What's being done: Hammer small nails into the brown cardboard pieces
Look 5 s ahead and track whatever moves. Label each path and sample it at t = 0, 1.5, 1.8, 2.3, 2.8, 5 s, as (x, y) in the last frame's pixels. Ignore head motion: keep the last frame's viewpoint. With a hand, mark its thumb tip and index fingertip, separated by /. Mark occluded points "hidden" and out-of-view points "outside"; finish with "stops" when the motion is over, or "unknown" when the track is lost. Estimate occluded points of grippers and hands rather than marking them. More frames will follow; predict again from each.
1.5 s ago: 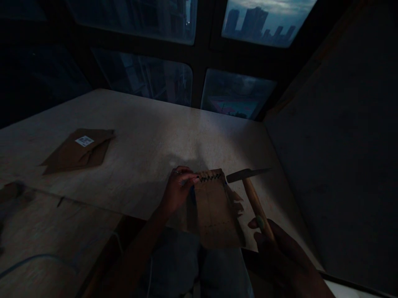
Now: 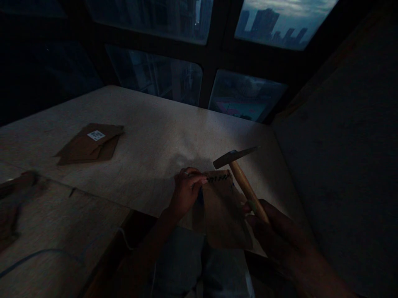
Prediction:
left hand: (203, 178)/(208, 179) (209, 181)/(212, 177) (209, 180)/(211, 178) (208, 181)/(212, 177) (208, 181)/(213, 178) (69, 198)/(75, 194)
right hand: (247, 211)/(236, 210) (247, 220)/(237, 216) stops

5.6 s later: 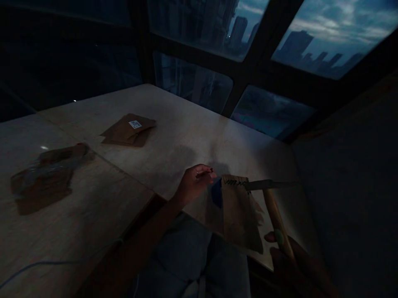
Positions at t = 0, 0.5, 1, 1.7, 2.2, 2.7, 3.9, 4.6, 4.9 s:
wooden-handled hammer: hidden (270, 212) (265, 206) (260, 197) (257, 199) (252, 200) (261, 199) (257, 200) (257, 201)
small black nail: (211, 171) (223, 173) (227, 175) (227, 176) (227, 176) hidden hidden hidden hidden
left hand: (215, 175)/(213, 174) (221, 178)/(224, 179) (221, 179)/(225, 181) (220, 180)/(225, 182) (221, 180)/(225, 182) (220, 180)/(225, 183) (226, 184)/(228, 180) stops

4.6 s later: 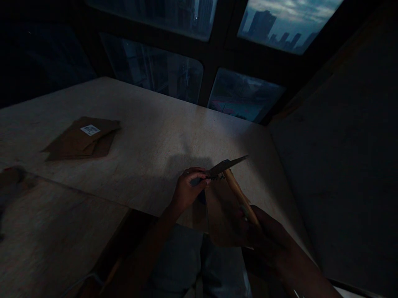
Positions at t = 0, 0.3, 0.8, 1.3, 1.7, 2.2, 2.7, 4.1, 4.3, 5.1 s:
right hand: (240, 218)/(231, 214) (241, 216)/(231, 211) (240, 217)/(230, 213) (241, 217)/(232, 213) (242, 217)/(232, 213) (243, 218)/(237, 221) (242, 213)/(232, 212) (240, 210)/(232, 208) (242, 209)/(232, 209) (246, 210)/(236, 211)

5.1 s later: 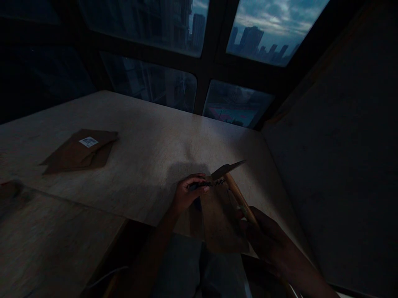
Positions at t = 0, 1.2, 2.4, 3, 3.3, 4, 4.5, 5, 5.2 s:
wooden-handled hammer: (240, 199) (264, 208) (257, 206) (262, 210) stops
right hand: (238, 215)/(230, 216) (268, 222)/(262, 215) (264, 219)/(260, 213) (214, 188)/(206, 178) (207, 191)/(199, 183) (206, 186)/(202, 184) (211, 182)/(203, 169) (232, 183)/(224, 174) (238, 192)/(232, 191)

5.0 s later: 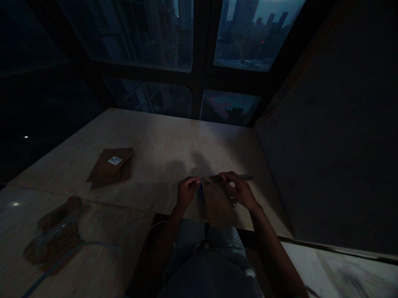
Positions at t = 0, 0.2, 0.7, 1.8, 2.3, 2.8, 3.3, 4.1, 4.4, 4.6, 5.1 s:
left hand: (200, 180)/(201, 178) (204, 182)/(206, 181) (204, 182)/(206, 182) (203, 185)/(207, 183) (203, 184)/(206, 182) (204, 185)/(208, 182) (204, 184)/(207, 182) (203, 185)/(207, 182) (205, 185)/(208, 183) stops
right hand: (225, 182)/(219, 176) (229, 188)/(225, 187) (223, 183)/(218, 182) unknown

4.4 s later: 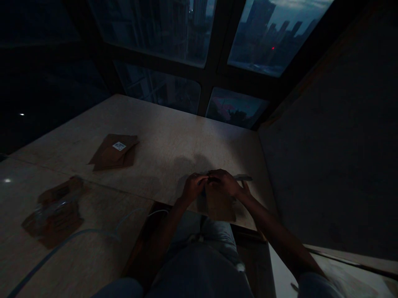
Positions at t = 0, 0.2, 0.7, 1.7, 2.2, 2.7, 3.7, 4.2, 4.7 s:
left hand: (206, 179)/(209, 177) (206, 179)/(210, 177) (208, 180)/(210, 178) (206, 180)/(207, 176) (206, 181)/(207, 180) (206, 181)/(207, 178) (210, 180)/(211, 175) (209, 179)/(211, 176) (213, 176)/(214, 173)
right hand: (211, 183)/(205, 178) (211, 181)/(206, 180) (211, 179)/(206, 179) (210, 182)/(206, 178) (208, 180)/(205, 180) (213, 180)/(210, 177) (230, 199)/(233, 195) (231, 197)/(230, 193) (235, 197)/(231, 195)

